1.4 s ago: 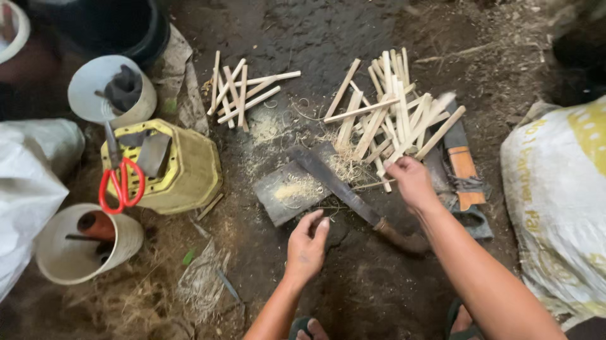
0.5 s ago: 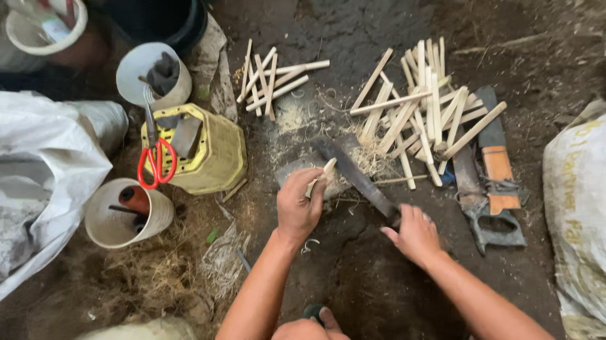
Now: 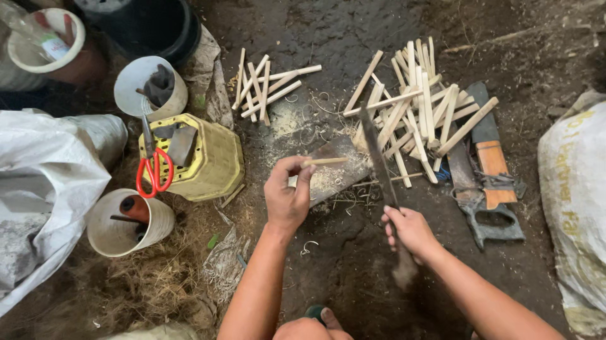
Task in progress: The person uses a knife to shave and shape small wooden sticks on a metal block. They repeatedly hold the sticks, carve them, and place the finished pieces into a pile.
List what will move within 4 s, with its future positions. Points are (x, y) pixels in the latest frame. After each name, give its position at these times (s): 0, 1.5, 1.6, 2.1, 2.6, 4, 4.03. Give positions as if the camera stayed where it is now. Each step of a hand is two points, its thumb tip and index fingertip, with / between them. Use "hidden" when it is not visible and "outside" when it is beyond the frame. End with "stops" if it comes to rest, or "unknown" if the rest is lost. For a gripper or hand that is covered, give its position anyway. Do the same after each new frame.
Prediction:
pale wooden stick: (323, 161) (325, 183) (326, 183) (327, 182) (317, 184) (327, 186) (327, 182)
long dark machete knife: (385, 184) (318, 188) (318, 199) (340, 199) (340, 181) (356, 191) (355, 187)
left hand: (312, 167)/(305, 160) (312, 205)/(304, 202) (311, 208)/(304, 207) (311, 209)/(305, 207) (302, 209)/(294, 209) (311, 206)/(308, 199) (310, 205)/(307, 198)
right hand: (387, 209)/(384, 222) (349, 224)/(349, 236) (345, 226)/(352, 239) (356, 214)/(359, 223) (365, 214)/(370, 226) (374, 213)/(378, 228) (375, 213)/(379, 228)

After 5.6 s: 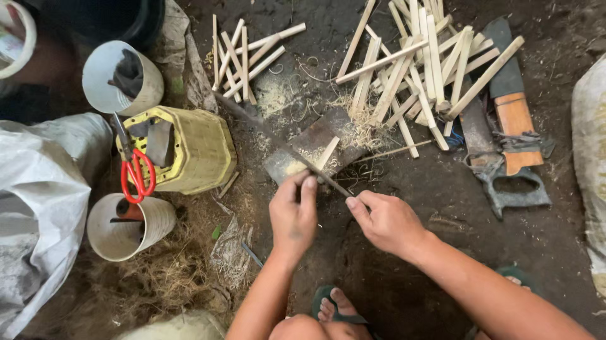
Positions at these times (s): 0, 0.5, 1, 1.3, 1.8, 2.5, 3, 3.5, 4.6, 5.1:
long dark machete knife: (308, 164) (347, 170) (341, 170) (328, 167) (351, 158) (342, 162) (362, 162) (340, 174) (314, 181) (343, 175)
left hand: (310, 180)/(308, 175) (307, 170)/(302, 177) (302, 174)/(298, 183) (302, 169)/(299, 177) (301, 171)/(298, 178) (304, 178)/(301, 184) (310, 184)/(306, 190) (319, 187)/(314, 190) (305, 186)/(303, 190) (305, 186)/(302, 191)
right hand: (349, 202)/(360, 211) (360, 189)/(369, 205) (355, 191)/(362, 200) (360, 190)/(366, 202) (367, 181)/(376, 197) (364, 185)/(375, 199) (382, 180)/(391, 196) (366, 195)/(381, 208) (356, 204)/(367, 213) (371, 195)/(380, 205)

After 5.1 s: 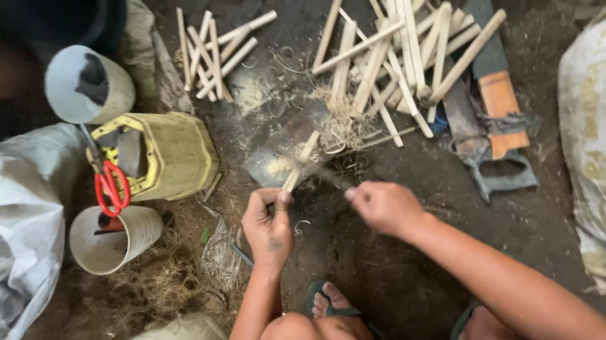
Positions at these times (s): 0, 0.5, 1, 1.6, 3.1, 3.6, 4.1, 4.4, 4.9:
long dark machete knife: (324, 174) (291, 189) (323, 178) (288, 185) (344, 150) (306, 185) (286, 187) (334, 152) (338, 147)
left hand: (283, 193)/(281, 198) (292, 198)/(293, 201) (295, 196)/(288, 201) (282, 199)/(282, 186) (281, 195)/(279, 188) stops
right hand: (354, 193)/(364, 201) (350, 213)/(361, 214) (353, 196)/(366, 205) (344, 209)/(360, 214) (362, 175)/(372, 187) (346, 206)/(360, 210) (336, 212)/(346, 215) (361, 176)/(376, 187) (357, 174)/(369, 186)

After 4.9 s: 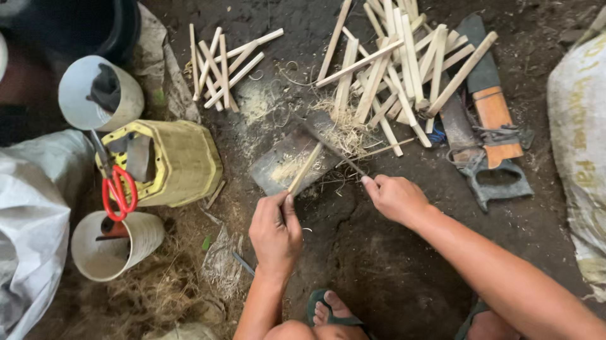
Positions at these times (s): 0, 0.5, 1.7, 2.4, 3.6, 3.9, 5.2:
pale wooden stick: (304, 170) (311, 167) (304, 171) (304, 172) (302, 174) (335, 187) (294, 180)
long dark machete knife: (343, 157) (320, 184) (344, 157) (346, 165) (332, 173) (324, 177) (349, 177)
left hand: (287, 196)/(285, 196) (293, 202)/(293, 193) (280, 197)/(283, 199) (281, 202)/(293, 185) (298, 238)/(295, 209) (333, 238)/(326, 220) (276, 189)/(268, 182)
right hand: (361, 182)/(373, 195) (356, 203)/(368, 211) (361, 175)/(375, 189) (364, 182)/(375, 201) (354, 184)/(361, 168) (340, 176)/(330, 177) (361, 199)/(366, 215)

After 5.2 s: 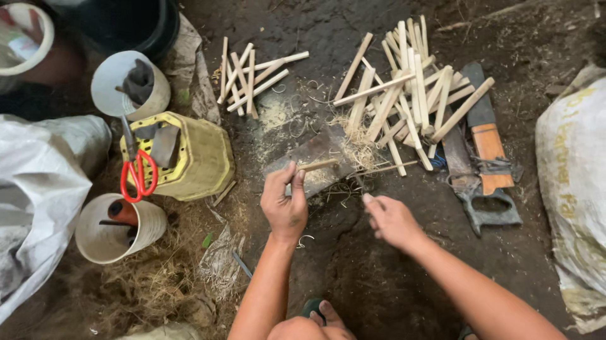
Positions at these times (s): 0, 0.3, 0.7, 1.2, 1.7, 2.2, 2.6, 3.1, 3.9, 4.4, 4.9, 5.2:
pale wooden stick: (315, 165) (325, 158) (322, 153) (320, 154) (313, 158) (313, 158) (314, 162) (311, 164) (322, 175) (327, 175) (319, 177) (320, 178)
long dark machete knife: (358, 178) (322, 186) (322, 188) (343, 185) (337, 172) (345, 181) (334, 198) (349, 178) (341, 186) (316, 192) (348, 176) (334, 192)
left hand: (298, 172)/(292, 163) (308, 174)/(304, 175) (302, 172)/(299, 175) (299, 173)/(297, 177) (286, 177)/(284, 181) (289, 179)/(287, 181) (288, 177)/(285, 182) (284, 181)/(282, 184) (303, 203)/(305, 196) (305, 203)/(307, 193) (306, 200)/(302, 193) (310, 205)/(302, 196)
right hand: (367, 197)/(369, 215) (344, 206)/(345, 225) (346, 203)/(349, 221) (355, 200)/(360, 218) (358, 204)/(366, 219) (360, 202)/(366, 219) (352, 213)/(360, 225) (357, 198)/(362, 219) (357, 200)/(370, 221) (353, 219)/(360, 227) (366, 201)/(376, 207) (354, 209)/(361, 222)

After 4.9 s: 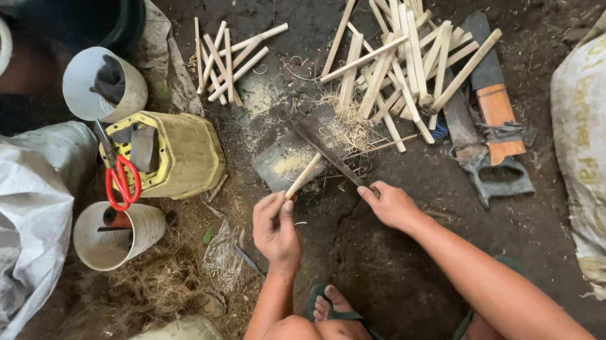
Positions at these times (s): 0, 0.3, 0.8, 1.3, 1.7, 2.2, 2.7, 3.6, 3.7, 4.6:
pale wooden stick: (303, 177) (305, 178) (309, 176) (313, 183) (312, 185) (309, 182) stops
long dark machete knife: (339, 164) (324, 185) (314, 191) (336, 168) (338, 160) (329, 175) (296, 201) (290, 206) (305, 195) (321, 188)
left hand: (291, 204)/(285, 197) (296, 208)/(286, 200) (299, 210)/(294, 212) (302, 218)/(300, 218) (301, 218)/(298, 219) (296, 216)/(290, 218) (299, 217)/(296, 215) (295, 214)/(294, 210) (293, 215)/(293, 210) (290, 216)/(294, 208)
right hand: (360, 190)/(372, 193) (346, 203)/(356, 215) (347, 208)/(357, 216) (351, 186)/(367, 200) (356, 174)/(370, 184) (353, 191)/(368, 204) (347, 215)/(361, 218) (343, 224)/(357, 226) (348, 214)/(362, 221) (354, 203)/(369, 212)

